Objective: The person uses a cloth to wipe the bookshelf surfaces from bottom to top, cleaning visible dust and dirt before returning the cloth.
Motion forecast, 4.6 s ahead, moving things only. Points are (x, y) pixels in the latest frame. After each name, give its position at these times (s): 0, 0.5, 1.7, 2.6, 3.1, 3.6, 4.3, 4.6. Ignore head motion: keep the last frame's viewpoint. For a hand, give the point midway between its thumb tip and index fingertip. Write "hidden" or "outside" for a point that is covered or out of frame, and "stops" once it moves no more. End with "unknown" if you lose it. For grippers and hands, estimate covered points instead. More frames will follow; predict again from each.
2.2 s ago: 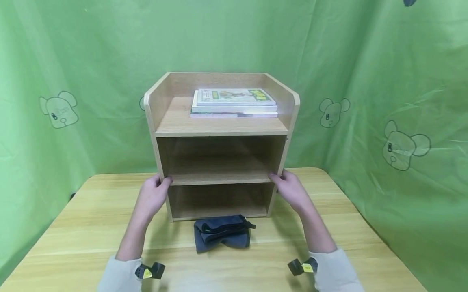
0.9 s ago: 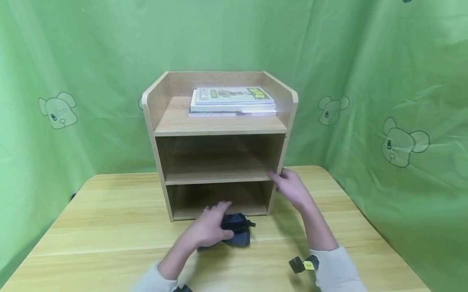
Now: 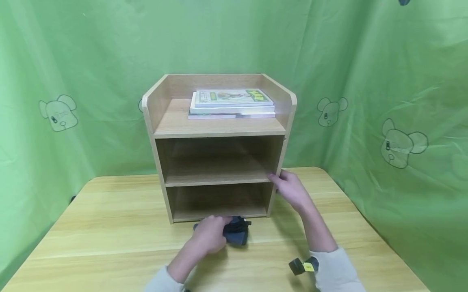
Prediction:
dark blue-gray cloth: (227, 231) (199, 191) (152, 197) (158, 220) (158, 223) (153, 190) (133, 114) (133, 113)
left hand: (237, 227) (210, 186) (167, 181) (177, 208) (175, 210) (169, 177) (150, 108) (151, 104)

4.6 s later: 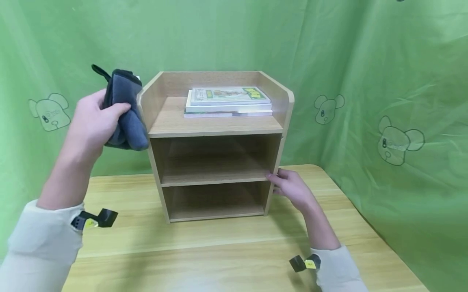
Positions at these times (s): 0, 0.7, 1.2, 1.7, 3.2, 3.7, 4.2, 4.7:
dark blue-gray cloth: (127, 112) (147, 177) (153, 215) (153, 223) (124, 113) (130, 132) (146, 181) (155, 221)
left hand: (145, 103) (164, 164) (173, 202) (172, 212) (142, 106) (149, 127) (164, 170) (173, 206)

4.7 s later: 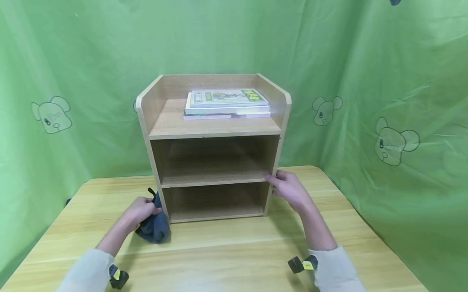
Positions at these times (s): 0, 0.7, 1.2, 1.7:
dark blue-gray cloth: (155, 221) (150, 233) (103, 215) (70, 222)
left hand: (173, 207) (168, 220) (123, 203) (101, 209)

